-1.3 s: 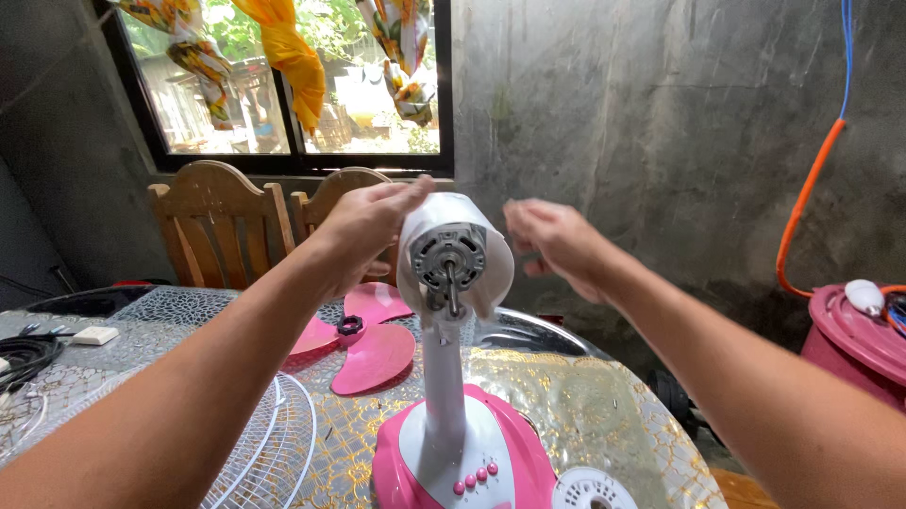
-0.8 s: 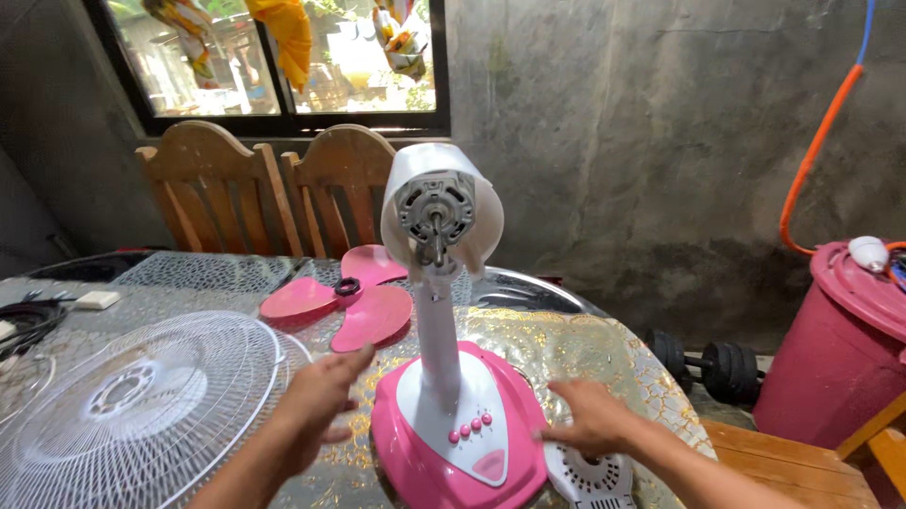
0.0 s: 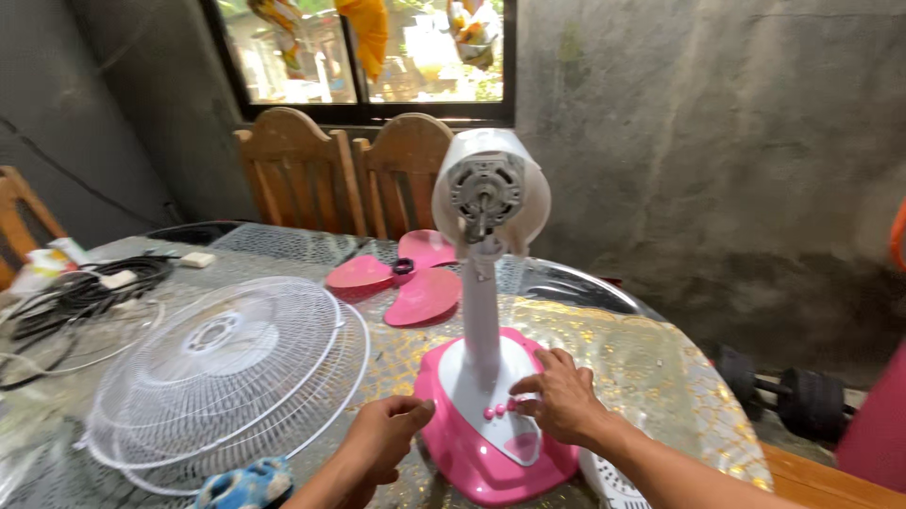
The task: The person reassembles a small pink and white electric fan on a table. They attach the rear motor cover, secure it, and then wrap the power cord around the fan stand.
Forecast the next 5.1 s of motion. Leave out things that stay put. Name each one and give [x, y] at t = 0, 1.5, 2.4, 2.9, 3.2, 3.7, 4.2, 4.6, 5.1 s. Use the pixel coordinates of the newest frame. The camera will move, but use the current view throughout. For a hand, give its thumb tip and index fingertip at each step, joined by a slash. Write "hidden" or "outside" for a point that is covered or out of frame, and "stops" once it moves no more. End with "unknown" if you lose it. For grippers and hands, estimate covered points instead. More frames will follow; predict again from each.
white round perforated motor cover: [620, 476] [600, 428] [476, 366] [472, 352] [462, 346] [454, 339] [461, 325] stops
left hand: [431, 406]/[431, 420] [435, 389]/[439, 405] [446, 343]/[448, 339] [444, 337]/[454, 339] [445, 319]/[449, 286] [440, 308]/[440, 299] [370, 256]/[386, 288] [448, 295]/[465, 291] [442, 295]/[452, 303]
right hand: [514, 414]/[512, 398] [566, 456]/[607, 385] [441, 390]/[512, 315] [472, 347]/[498, 320] [467, 346]/[499, 309] [456, 338]/[484, 304] [469, 318]/[493, 304] [501, 294]/[491, 282] [500, 306]/[495, 297]

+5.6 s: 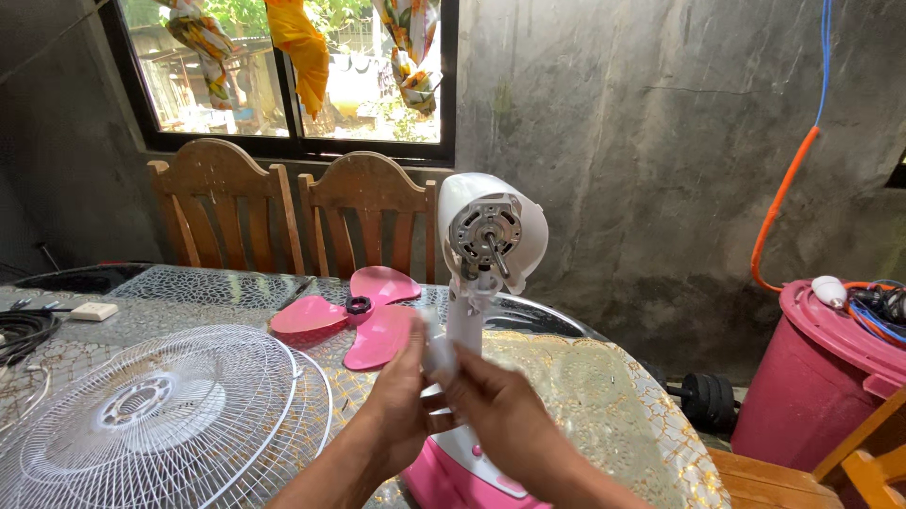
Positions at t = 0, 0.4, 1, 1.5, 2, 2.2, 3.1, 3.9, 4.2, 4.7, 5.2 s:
white round perforated motor cover: [440, 368] [428, 362] [410, 360] [420, 353] [440, 355] [442, 357] [424, 339] [421, 337] [411, 350] [429, 367] [423, 353]
left hand: [415, 315]/[460, 344] [344, 310]/[456, 328] [353, 291]/[445, 315] [366, 291]/[450, 314] [390, 294]/[468, 319] [397, 294]/[478, 322] [356, 294]/[444, 303] [378, 292]/[432, 297] [371, 299]/[417, 305] [418, 329]/[424, 340] [415, 347]/[380, 317]
right hand: [441, 384]/[427, 354] [443, 448]/[424, 392] [420, 412]/[410, 363] [447, 381]/[451, 380] [440, 396]/[436, 378] [448, 390]/[450, 381] [442, 368]/[453, 365] [462, 370]/[464, 392] [500, 332]/[487, 384] [468, 364]/[455, 385] [451, 379]/[451, 370]

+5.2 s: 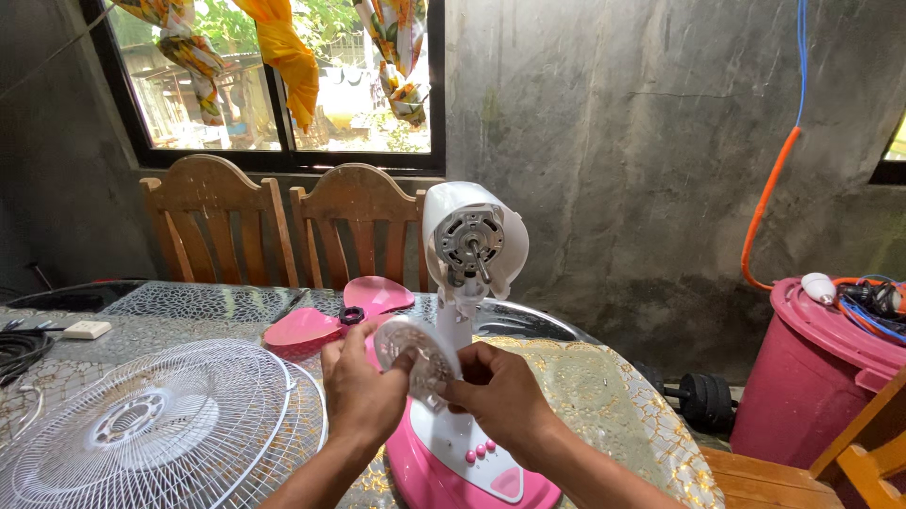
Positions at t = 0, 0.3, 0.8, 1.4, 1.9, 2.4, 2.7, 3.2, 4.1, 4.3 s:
white round perforated motor cover: [415, 361] [417, 355] [435, 377] [431, 397] [412, 403] [400, 390] [394, 355] [420, 350] [495, 373] [495, 375]
left hand: [407, 355]/[371, 326] [380, 355]/[414, 345] [387, 337]/[416, 356] [388, 353]/[394, 350] [369, 372]/[385, 372] [371, 392]/[384, 366] [365, 358]/[375, 330] [372, 325]/[396, 331] [472, 396]/[474, 388] [464, 393]/[460, 389]
right hand: [442, 385]/[442, 376] [437, 403]/[437, 373] [435, 366]/[469, 319] [461, 346]/[439, 353] [448, 357]/[442, 356] [447, 345]/[447, 344] [415, 358]/[401, 359] [445, 372]/[443, 360] [532, 383]/[515, 377] [539, 391]/[522, 387]

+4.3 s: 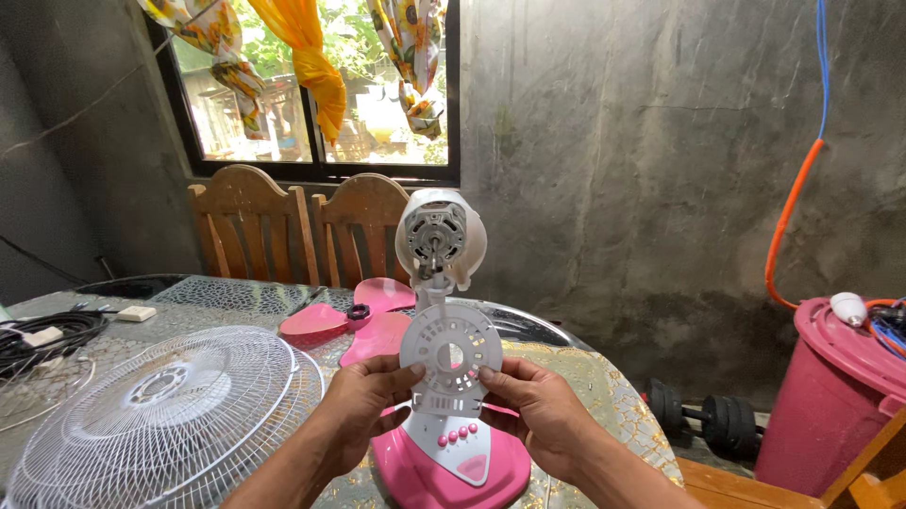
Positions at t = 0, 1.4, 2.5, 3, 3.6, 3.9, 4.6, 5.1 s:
white round perforated motor cover: [452, 355] [438, 291] [447, 255] [447, 251] stops
left hand: [420, 368]/[423, 367] [396, 303]/[399, 287] [409, 260]/[404, 250] [408, 250]/[396, 239] [409, 245]/[407, 237] [409, 244]/[407, 239] [408, 244]/[406, 230] [411, 240]/[413, 227]
right hand: [488, 370]/[477, 368] [490, 293]/[474, 290] [484, 258]/[478, 255] [487, 254]/[482, 251] [489, 247]/[484, 246] [488, 245]/[483, 247] [488, 238]/[480, 243] [488, 231]/[482, 242]

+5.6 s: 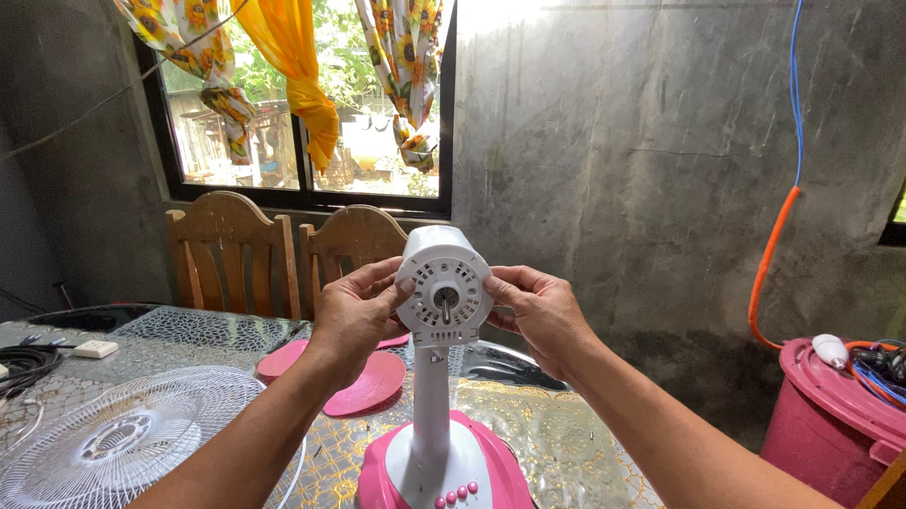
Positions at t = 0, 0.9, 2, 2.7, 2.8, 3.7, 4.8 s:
left hand: [410, 282]/[412, 264] [415, 269]/[405, 236] [434, 278]/[436, 234] [434, 276]/[438, 234] [433, 276]/[439, 235] [427, 283]/[433, 237] [421, 283]/[428, 236]
right hand: [489, 277]/[478, 280] [489, 268]/[475, 263] [488, 270]/[473, 256] [488, 266]/[471, 258] [488, 264]/[471, 256] [473, 267]/[474, 257] [426, 249]/[423, 238]

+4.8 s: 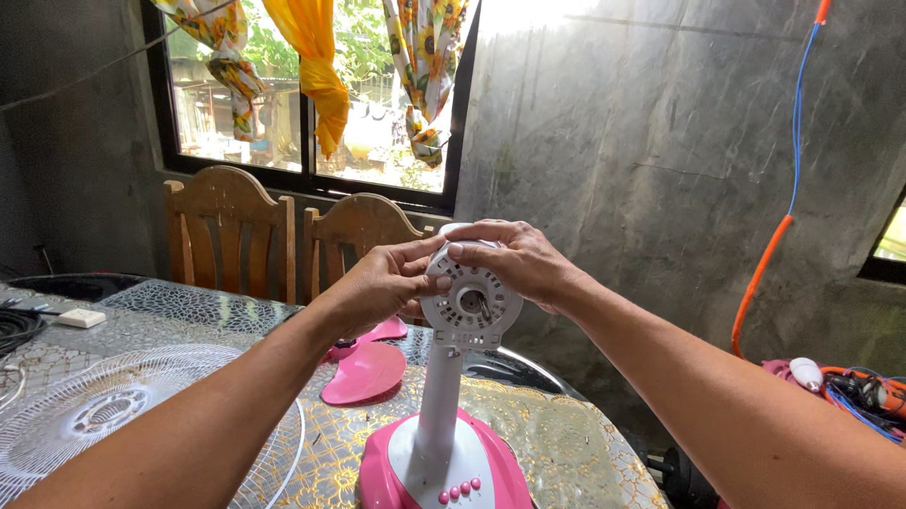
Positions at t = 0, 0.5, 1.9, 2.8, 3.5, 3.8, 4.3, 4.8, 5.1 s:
white round perforated motor cover: [471, 298] [469, 300] [463, 307] [467, 300] [473, 301] [472, 303] [467, 301] [454, 305] [452, 302]
left hand: [445, 284]/[451, 238] [447, 285]/[446, 238] [488, 274]/[502, 260] [444, 276]/[446, 238] [449, 281]/[455, 248] [437, 310]/[448, 286] [464, 303]/[460, 216] [475, 324]/[517, 318] [469, 321]/[492, 323]
right hand: [456, 251]/[449, 240] [458, 261]/[460, 226] [509, 281]/[491, 262] [446, 261]/[446, 239] [455, 258]/[448, 244] [464, 265]/[464, 239] [509, 333]/[497, 324] [469, 351]/[463, 343] [481, 348]/[473, 333]

